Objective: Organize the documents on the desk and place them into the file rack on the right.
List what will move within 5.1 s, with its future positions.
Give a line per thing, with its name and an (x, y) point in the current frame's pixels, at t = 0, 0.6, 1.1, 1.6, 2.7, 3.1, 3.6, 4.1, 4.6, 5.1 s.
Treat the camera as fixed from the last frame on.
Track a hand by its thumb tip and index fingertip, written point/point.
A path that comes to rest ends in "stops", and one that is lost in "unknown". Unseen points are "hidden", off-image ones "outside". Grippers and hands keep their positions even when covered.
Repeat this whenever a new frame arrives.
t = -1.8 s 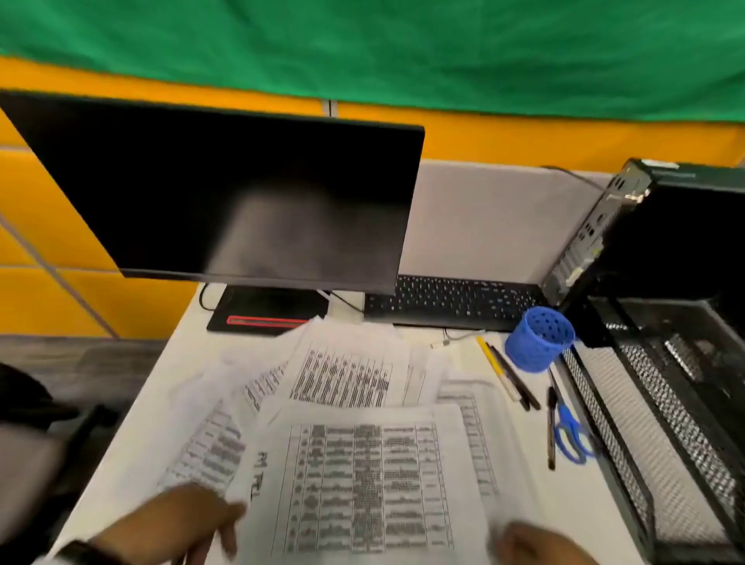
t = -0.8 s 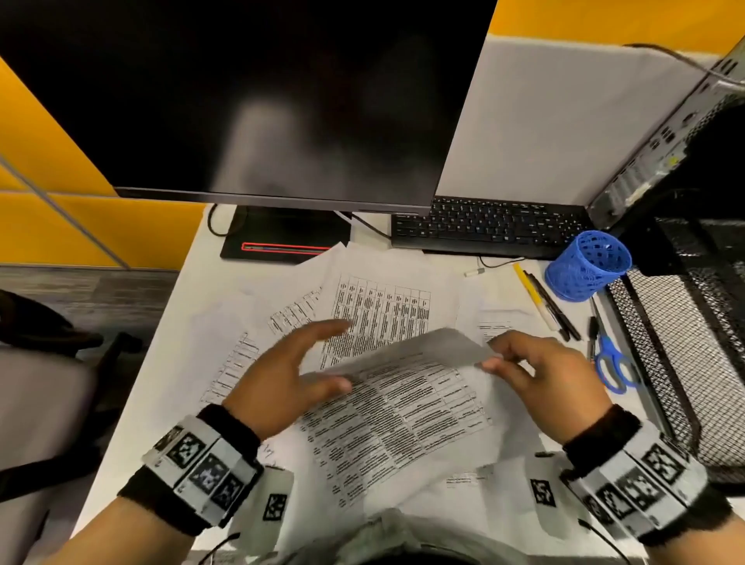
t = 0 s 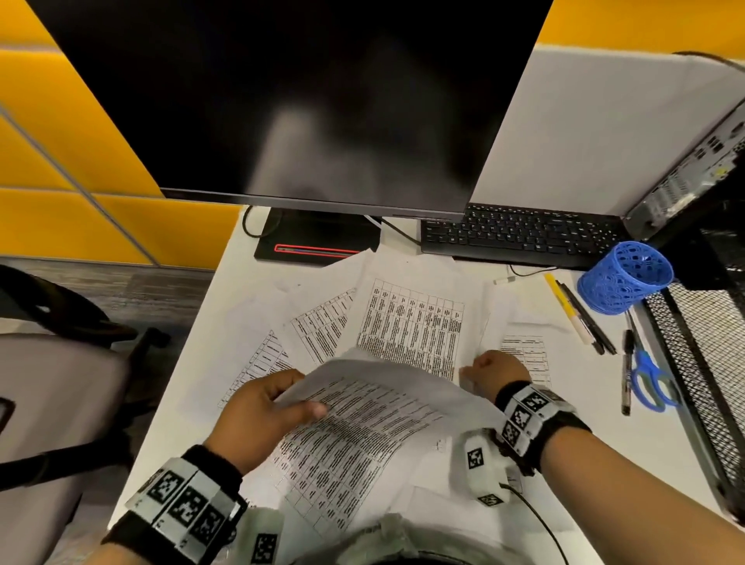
paper stack marked Task List: (355, 437) (351, 391) (340, 422) (355, 354) (427, 271) (426, 268) (435, 255) (447, 264) (562, 297) hidden
left hand: (332, 405)/(321, 399) (301, 341)/(295, 318) (300, 431)/(305, 389) (275, 306)/(282, 296) (355, 235)/(345, 199) (373, 269)/(366, 236) (374, 273)/(366, 249) (387, 289)/(381, 255) (456, 366)/(472, 389) unknown
right hand: (464, 368)/(473, 376) (458, 378)/(457, 378) (422, 362)/(438, 346) (477, 363)/(475, 356) (520, 273)/(519, 238) (484, 301)/(483, 273) (510, 303)/(513, 274) (537, 357)/(526, 351) (712, 402)/(695, 379) unknown

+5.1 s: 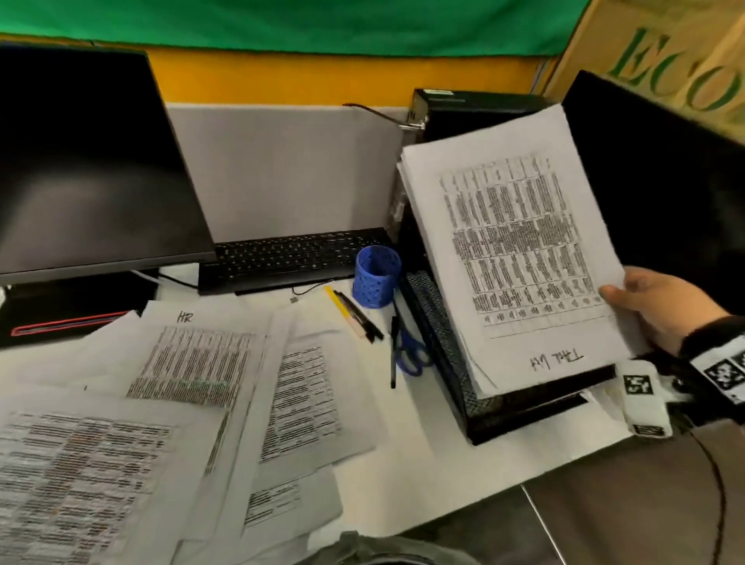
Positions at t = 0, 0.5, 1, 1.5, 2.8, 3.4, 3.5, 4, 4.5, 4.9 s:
paper stack with HR sheet: (76, 472) (76, 472) (76, 472) (76, 472) (66, 488) (8, 444) (8, 446) (49, 435) (4, 408) outside

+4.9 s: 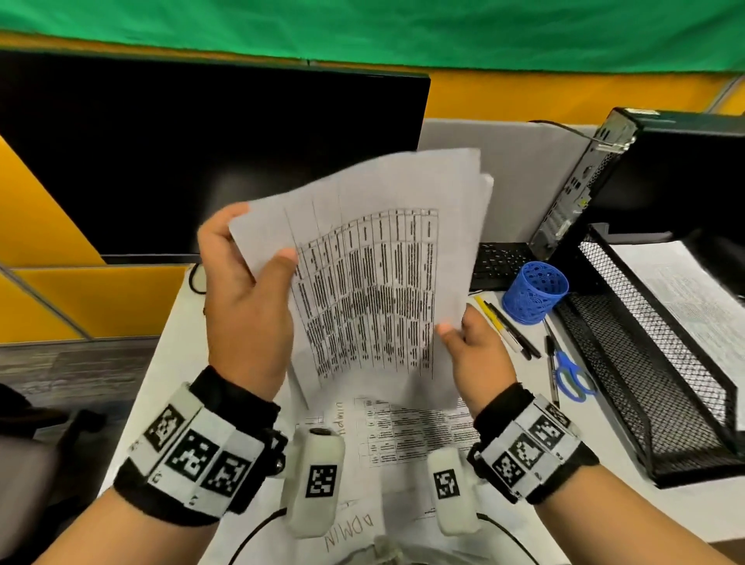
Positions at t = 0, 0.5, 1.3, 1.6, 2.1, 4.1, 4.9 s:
paper stack with HR sheet: (367, 297) (363, 323) (364, 305) (369, 312) hidden (674, 288) (674, 288)
paper stack marked Admin: (407, 433) (407, 433) (407, 433) (407, 433) (407, 433) (407, 433) (425, 417)
left hand: (289, 250)/(257, 209) (296, 310)/(278, 276) (305, 327)/(305, 300) (316, 327)/(318, 304) unknown
right hand: (440, 321)/(432, 311) (430, 348)/(419, 326) (436, 374)/(429, 349) (456, 375)/(445, 372) unknown

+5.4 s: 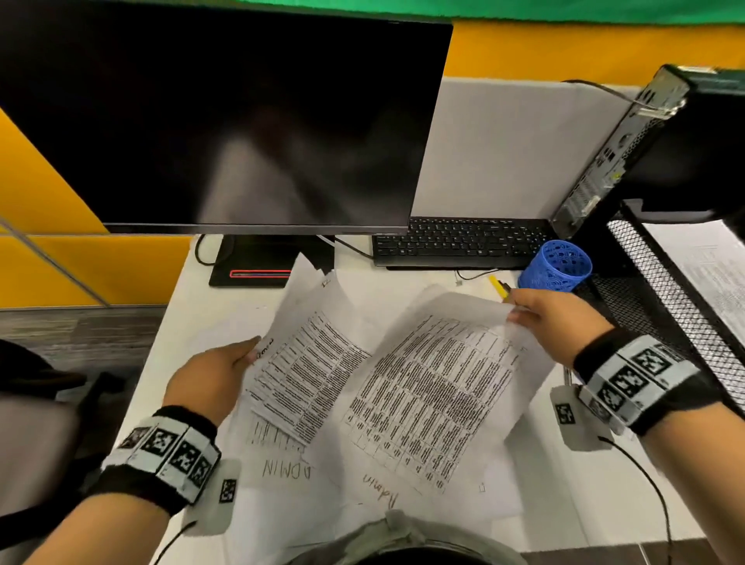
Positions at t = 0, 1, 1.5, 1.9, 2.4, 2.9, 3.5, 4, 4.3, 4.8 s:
paper stack marked Admin: (419, 396) (374, 396) (345, 442) (329, 384) (351, 328) (385, 305) (375, 303) (386, 298) (381, 296) (414, 284)
left hand: (249, 349)/(258, 342) (341, 388)/(332, 369) (317, 451)/(319, 430) (286, 361)/(275, 344) (299, 303)/(266, 275) (339, 306)/(291, 262) (311, 296)/(293, 265) (333, 308)/(321, 294) (311, 306)/(317, 300) (357, 309)/(359, 279)
right hand: (507, 313)/(502, 318) (433, 285)/(436, 305) (434, 369)/(444, 375) (451, 386)/(447, 374) (446, 323)/(432, 330) (443, 315)/(449, 284) (449, 318)/(454, 289) (422, 324)/(429, 292) (443, 326)/(444, 293) (501, 344)/(492, 315)

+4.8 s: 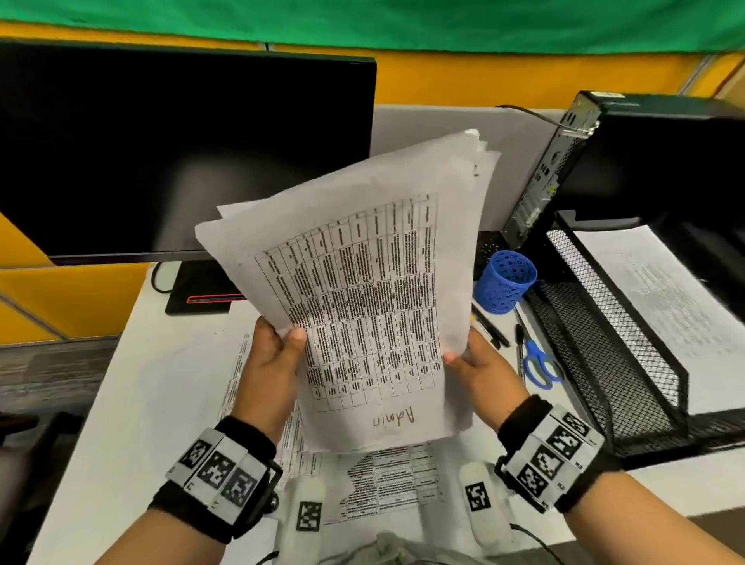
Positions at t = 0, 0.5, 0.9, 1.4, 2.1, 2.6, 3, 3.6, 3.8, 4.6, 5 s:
paper stack marked Admin: (363, 301) hidden hidden hidden (630, 272) stops
paper stack with printed tables: (342, 431) (342, 431) (342, 431) (342, 431) (342, 431) (342, 431) (328, 421) (384, 395) (435, 351) (299, 389) (286, 400)

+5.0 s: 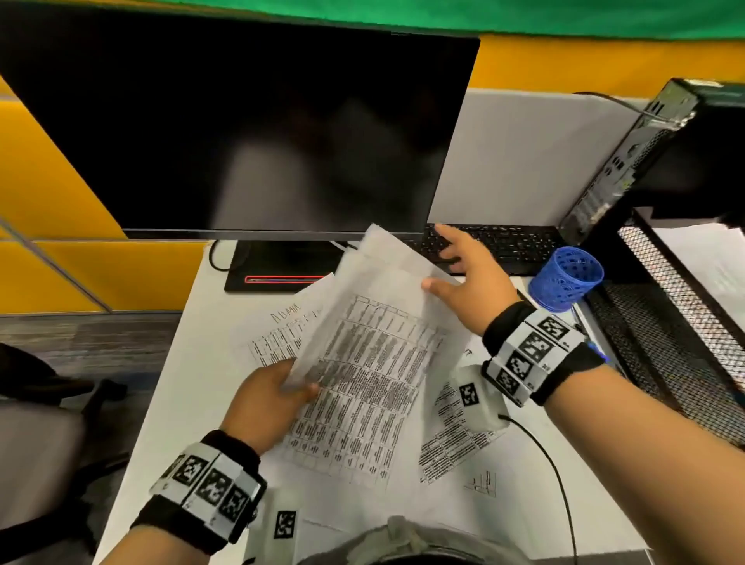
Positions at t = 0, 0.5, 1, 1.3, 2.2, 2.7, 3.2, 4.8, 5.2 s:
paper stack with printed tables: (367, 384) (366, 335) (370, 220) (378, 298) (387, 308) (409, 293) hidden outside outside
left hand: (318, 381)/(322, 377) (315, 353)/(312, 322) (295, 253)/(282, 216) (329, 288)/(287, 250) (340, 325)/(334, 315) (375, 316)/(358, 292) unknown
right hand: (421, 279)/(435, 224) (428, 336)/(409, 322) (426, 250)/(444, 245) (423, 297)/(437, 264) (415, 347)/(428, 320) (496, 360)/(482, 351) unknown

